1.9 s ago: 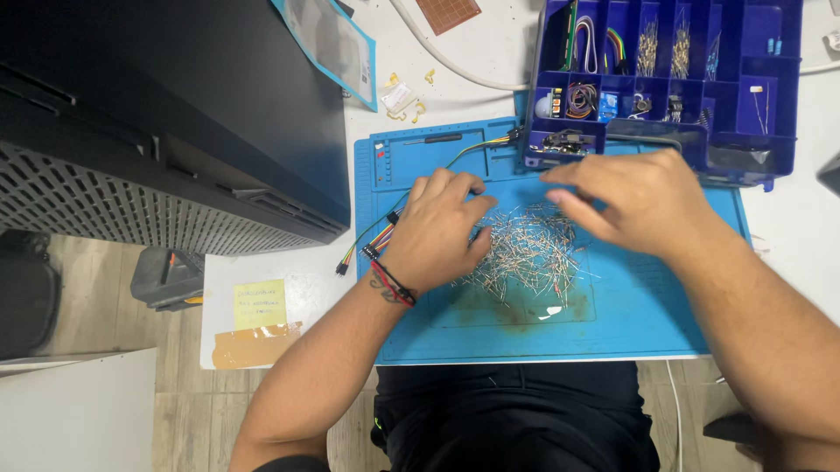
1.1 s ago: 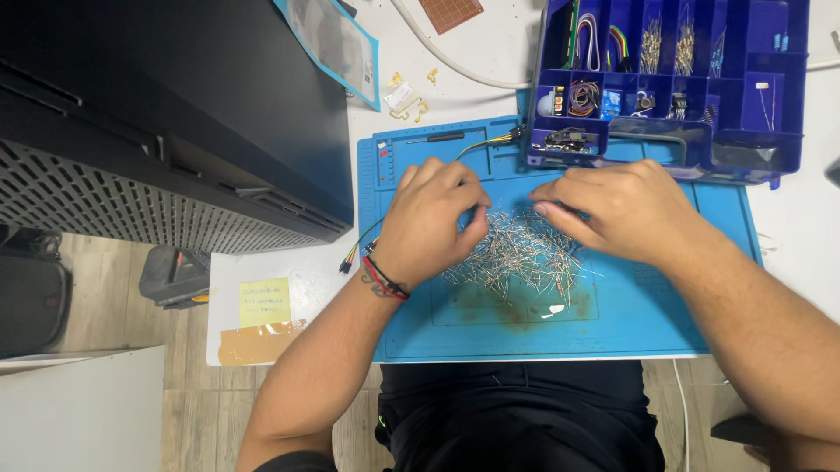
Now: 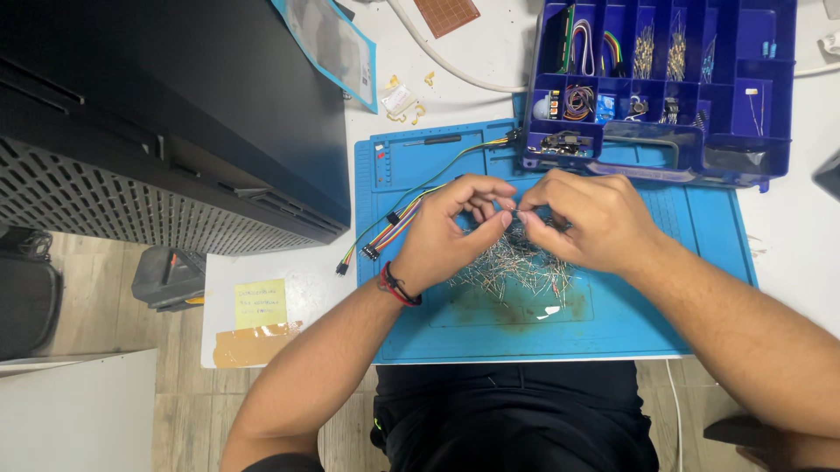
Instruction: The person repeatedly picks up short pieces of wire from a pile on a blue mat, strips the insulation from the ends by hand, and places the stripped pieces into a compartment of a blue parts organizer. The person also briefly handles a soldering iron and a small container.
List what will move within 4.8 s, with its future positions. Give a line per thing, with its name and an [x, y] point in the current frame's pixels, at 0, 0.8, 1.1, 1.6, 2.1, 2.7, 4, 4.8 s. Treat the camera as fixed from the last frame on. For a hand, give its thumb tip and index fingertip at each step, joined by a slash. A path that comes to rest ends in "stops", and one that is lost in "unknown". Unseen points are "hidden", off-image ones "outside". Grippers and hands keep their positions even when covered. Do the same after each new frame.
left hand: [510, 216]/[511, 191] [518, 218]/[517, 212] [522, 222]/[518, 214] [522, 222]/[513, 218] [520, 222]/[523, 218] [519, 225]/[517, 213] stops

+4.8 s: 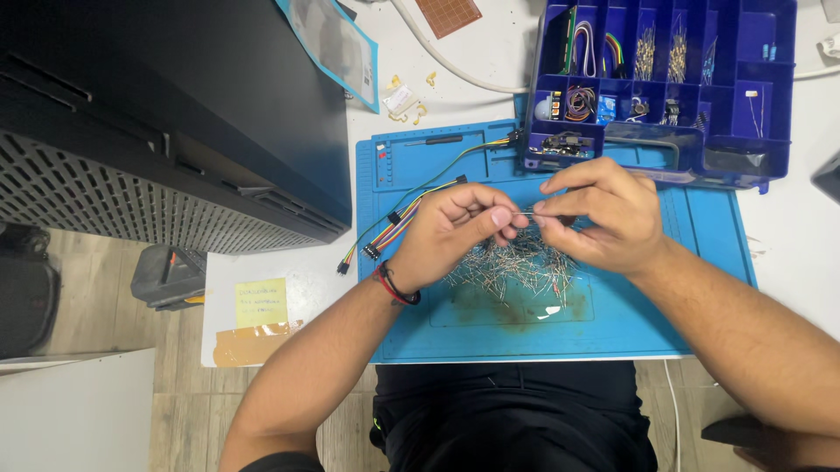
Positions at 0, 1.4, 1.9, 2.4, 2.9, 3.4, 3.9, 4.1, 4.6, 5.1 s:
small resistor with thin wire leads: [528, 214] [523, 207] [521, 208] [519, 212] [525, 211] [524, 205] [521, 204] [520, 208] [522, 210] [590, 145]
left hand: [507, 213]/[518, 210] [516, 215]/[517, 203] [510, 207]/[512, 203] [512, 210]/[516, 208] [513, 210]/[519, 210] [510, 208]/[517, 205] [508, 207]/[515, 201] [511, 212]/[515, 205] [509, 211]/[519, 208] [514, 209]/[505, 178]
right hand: [535, 206]/[538, 210] [525, 204]/[528, 205] [523, 206]/[526, 199] [528, 211]/[522, 208] [535, 204]/[528, 210] [531, 207]/[530, 199] [530, 200]/[525, 201] [526, 203]/[525, 204] [530, 201]/[525, 205] [594, 139]/[601, 142]

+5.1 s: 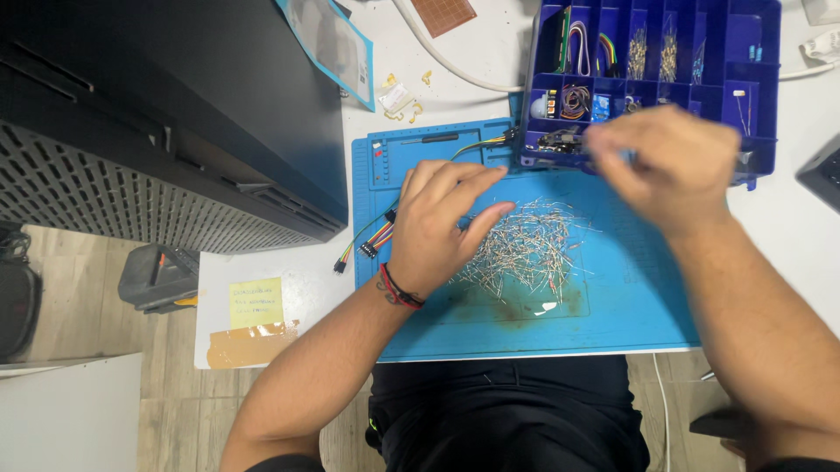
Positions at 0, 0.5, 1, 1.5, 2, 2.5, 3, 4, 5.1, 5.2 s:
small resistor with thin wire leads: [584, 142] [656, 44] [656, 44] hidden hidden hidden hidden hidden hidden hidden
left hand: [511, 205]/[502, 173] [510, 205]/[507, 194] [510, 205]/[507, 195] [500, 196]/[501, 189] [442, 172]/[420, 136] [428, 179]/[358, 133] [505, 221]/[510, 187] [505, 208]/[513, 205] [508, 213]/[505, 214] [510, 214]/[503, 204]
right hand: [588, 135]/[595, 138] [707, 54]/[713, 10] [682, 82]/[705, 15] [644, 83]/[665, 31] [519, 216]/[519, 204] [490, 233]/[502, 227] [510, 212]/[516, 210] [518, 209]/[521, 211] stops

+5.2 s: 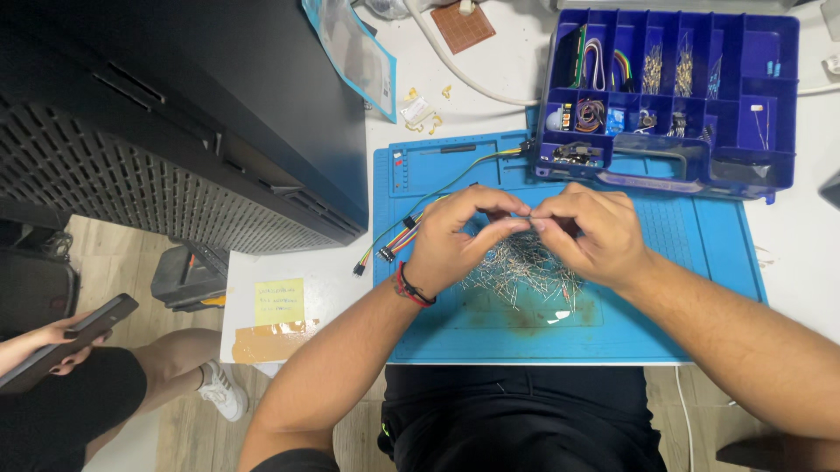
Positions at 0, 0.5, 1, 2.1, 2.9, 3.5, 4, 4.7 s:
small resistor with thin wire leads: [529, 218] [531, 216] [532, 218] [534, 218] [535, 219] [537, 217] [555, 184] hidden
left hand: [525, 221]/[518, 211] [524, 221]/[525, 217] [521, 219]/[520, 221] [522, 222]/[530, 217] [525, 226]/[531, 217] [522, 222]/[530, 218] [509, 203]/[511, 174] [346, 207]/[453, 209]
right hand: [535, 215]/[536, 216] [535, 215]/[540, 215] [533, 216]/[535, 218] [537, 210]/[537, 210] [538, 210]/[539, 213] [534, 210]/[542, 217] [561, 179]/[564, 176] [640, 89]/[654, 48]

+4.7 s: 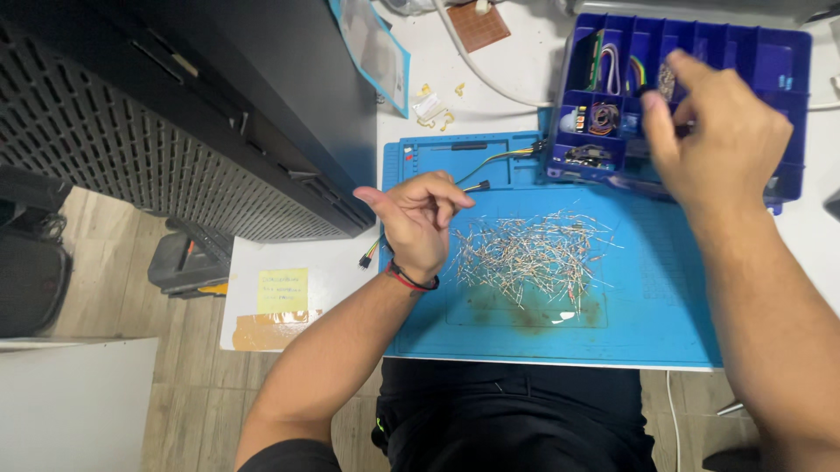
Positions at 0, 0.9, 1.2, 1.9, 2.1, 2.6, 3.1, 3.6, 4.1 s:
small resistor with thin wire leads: hidden hidden [514, 250] [541, 213] stops
left hand: [360, 197]/[466, 204] [344, 183]/[448, 194] [433, 171]/[496, 201] [530, 218]/[540, 210] [529, 219]/[536, 214] [534, 227]/[539, 210] [538, 220]/[540, 206] stops
right hand: [655, 95]/[671, 54] [507, 259]/[515, 252] [522, 252]/[521, 251] [545, 218]/[543, 212] [544, 223]/[541, 207] [548, 208]/[550, 203] [545, 203]/[547, 202] [547, 213]/[548, 212] [551, 208]/[554, 204]

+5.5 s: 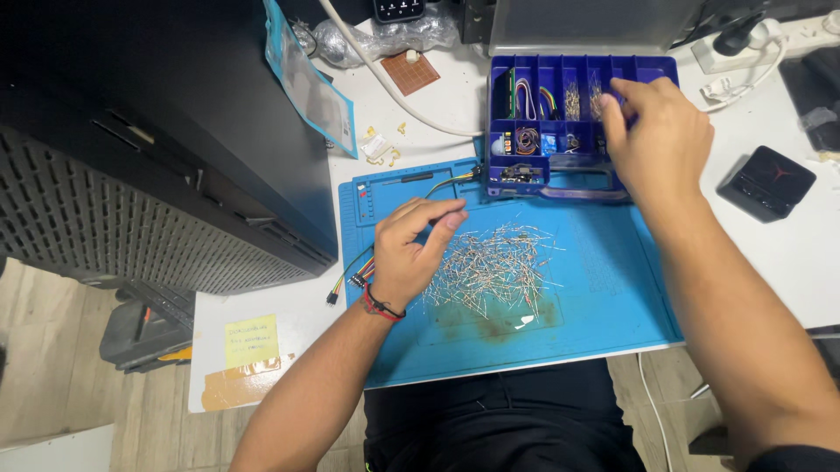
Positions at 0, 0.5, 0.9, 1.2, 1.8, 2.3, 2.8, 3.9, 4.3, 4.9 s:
small resistor with thin wire leads: hidden hidden hidden hidden hidden hidden [460, 250] [477, 220] stops
left hand: [459, 216]/[465, 207] [420, 198]/[435, 228] [412, 197]/[432, 227] [407, 199]/[433, 227] [352, 194]/[421, 199] [322, 202]/[409, 195] [329, 201]/[395, 164] [472, 228]/[468, 204] [468, 222]/[474, 214] [475, 227]/[473, 221]
right hand: [607, 98]/[614, 81] outside [445, 460]/outside outside [737, 146]/[659, 59] [463, 264]/[464, 255] [464, 250]/[462, 250] [482, 221]/[483, 217] [488, 216]/[486, 212] [488, 222]/[486, 220]

